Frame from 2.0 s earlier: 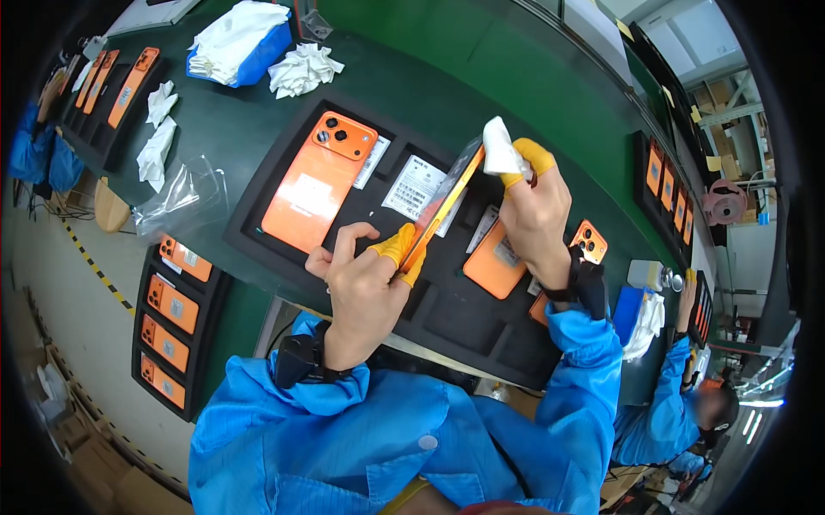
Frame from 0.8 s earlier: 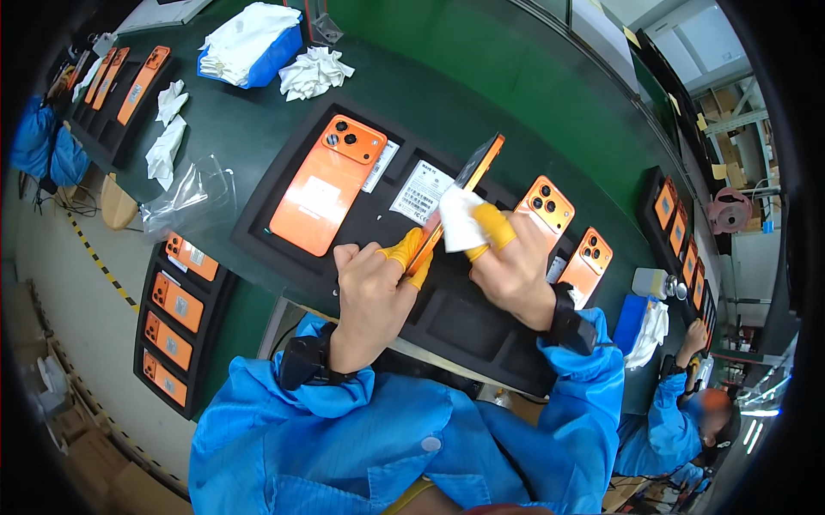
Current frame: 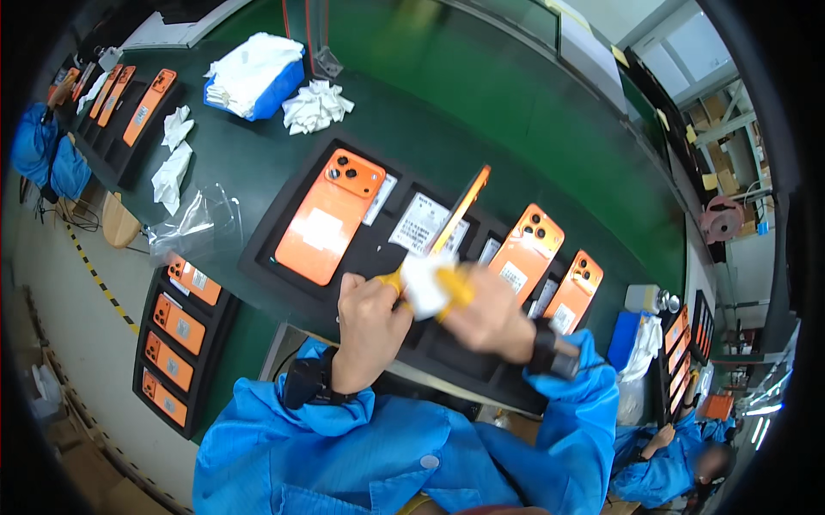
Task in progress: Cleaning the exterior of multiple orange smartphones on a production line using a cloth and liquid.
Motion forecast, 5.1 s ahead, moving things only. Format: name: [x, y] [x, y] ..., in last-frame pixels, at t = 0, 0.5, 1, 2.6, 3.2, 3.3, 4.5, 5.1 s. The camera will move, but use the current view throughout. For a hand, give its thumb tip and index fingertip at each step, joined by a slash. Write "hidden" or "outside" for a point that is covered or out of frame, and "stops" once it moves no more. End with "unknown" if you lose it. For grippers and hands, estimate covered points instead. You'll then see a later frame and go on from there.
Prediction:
orange smartphone: [454, 225] [441, 230] [437, 217] [479, 183] [458, 207] [465, 229] [466, 182] [435, 175]
white cleaning cloth: [425, 283] [473, 195] [473, 167] [590, 197] [571, 174] [576, 182] [450, 260] [464, 219]
left hand: [405, 296]/[398, 297] [407, 291]/[397, 292] [439, 263]/[413, 233] [469, 199]/[470, 175] [450, 181]/[469, 185] [461, 191]/[482, 206] [440, 163]/[467, 186] [419, 154]/[447, 162]
right hand: [448, 300]/[452, 290] [470, 245]/[471, 234] [483, 197]/[479, 186] [569, 227]/[590, 191] [554, 204]/[566, 180] [555, 209]/[572, 181] [462, 283]/[463, 271] [472, 251]/[473, 231]

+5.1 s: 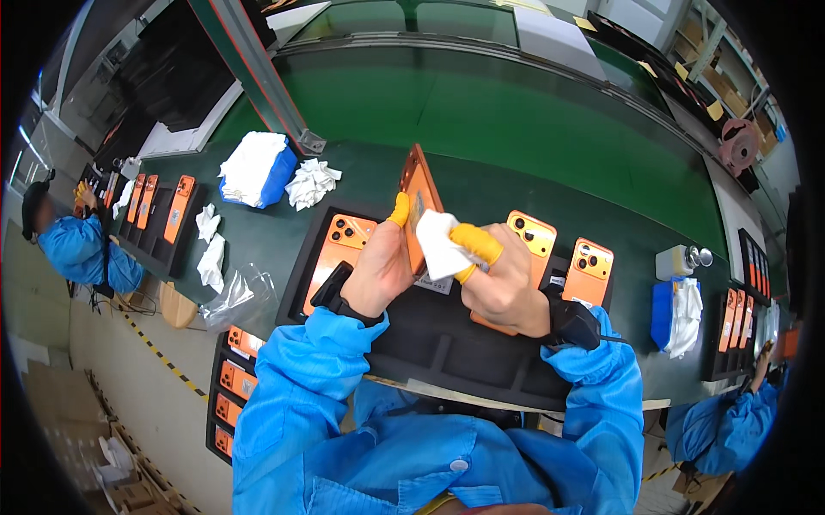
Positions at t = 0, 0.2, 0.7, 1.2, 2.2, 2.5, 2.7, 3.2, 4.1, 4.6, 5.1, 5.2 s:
orange smartphone: [420, 212] [429, 201] [442, 203] [436, 203] [433, 276] stops
orange smartphone: [339, 260] [339, 260] [339, 260] [339, 260] [339, 260] [335, 272] [347, 281] [357, 258] [375, 241] [359, 244] [378, 218] [384, 211]
white cleaning cloth: [441, 245] [468, 202] [433, 250] [464, 221] [413, 255] [388, 309] [427, 303] [442, 279] [357, 308] [358, 236] [382, 184] [393, 178]
left hand: [401, 199]/[428, 197] [402, 203]/[435, 195] [404, 203]/[445, 201] [409, 201]/[439, 201] [325, 284]/[314, 264] [331, 311]/[298, 285] [353, 321]/[313, 301] [354, 304]/[345, 303] [362, 307]/[353, 304] [357, 299]/[346, 298] [377, 233]/[368, 228] [374, 232]/[371, 226]
right hand: [460, 270]/[448, 254] [472, 247]/[464, 223] [460, 274]/[455, 257] [479, 251]/[472, 230] [436, 278]/[433, 270] [418, 328]/[413, 320] [447, 321]/[441, 314] [460, 300]/[442, 289] [389, 315]/[385, 307] [383, 266]/[383, 260] [410, 202]/[400, 195] [416, 199]/[402, 187]

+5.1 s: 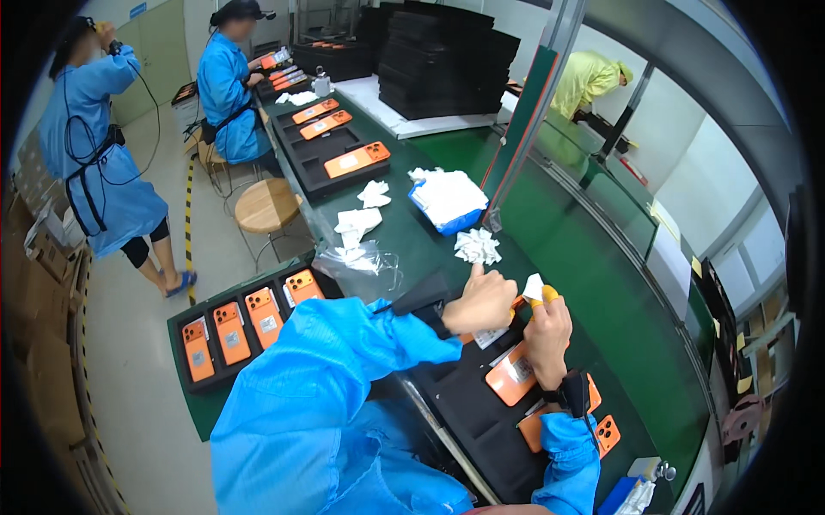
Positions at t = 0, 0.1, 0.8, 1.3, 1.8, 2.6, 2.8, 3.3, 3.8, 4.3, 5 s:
orange smartphone: [512, 306] [524, 305] [570, 326] [564, 329] [557, 327] [532, 366] [560, 387] [559, 344] [541, 367] [536, 352] [558, 396]
white cleaning cloth: [532, 288] [546, 291] [598, 339] [601, 342] [595, 349] [590, 343] [616, 358] [554, 371] [602, 343] [535, 367] [612, 348]
left hand: [502, 315]/[497, 307] [505, 313]/[505, 308] [535, 330]/[557, 320] [542, 329]/[561, 314] [547, 336]/[555, 320] [547, 337]/[557, 352] [566, 362]/[575, 373] [552, 326]/[565, 336] [545, 346]/[557, 363] [543, 338]/[549, 354] [560, 378]/[572, 389]
right hand: [538, 313]/[537, 304] [547, 314]/[547, 301] [578, 369]/[592, 351] [584, 370]/[600, 354] [582, 374]/[597, 360] [571, 372]/[586, 352] [599, 372]/[614, 353] [543, 397]/[557, 376] [586, 366]/[604, 343] [536, 396]/[547, 379] [603, 371]/[611, 354]

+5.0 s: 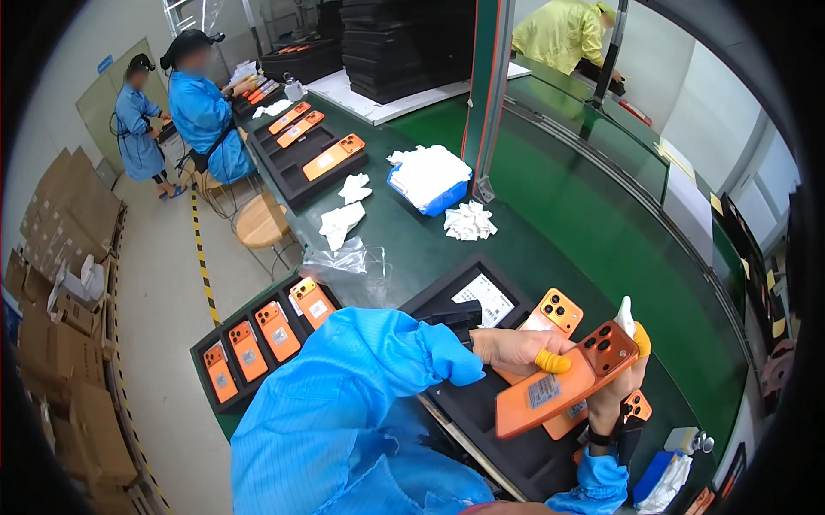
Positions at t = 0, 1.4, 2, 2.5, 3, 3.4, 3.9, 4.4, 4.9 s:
orange smartphone: [567, 380] [571, 362] [571, 362] hidden hidden hidden [572, 363] [598, 333] [573, 327]
white cleaning cloth: [625, 317] [632, 333] [631, 333] [631, 333] [629, 333] [629, 335] [628, 333] [618, 315] [619, 317]
left hand: [564, 362]/[582, 370] [566, 342]/[588, 349] [567, 344]/[590, 349] unknown

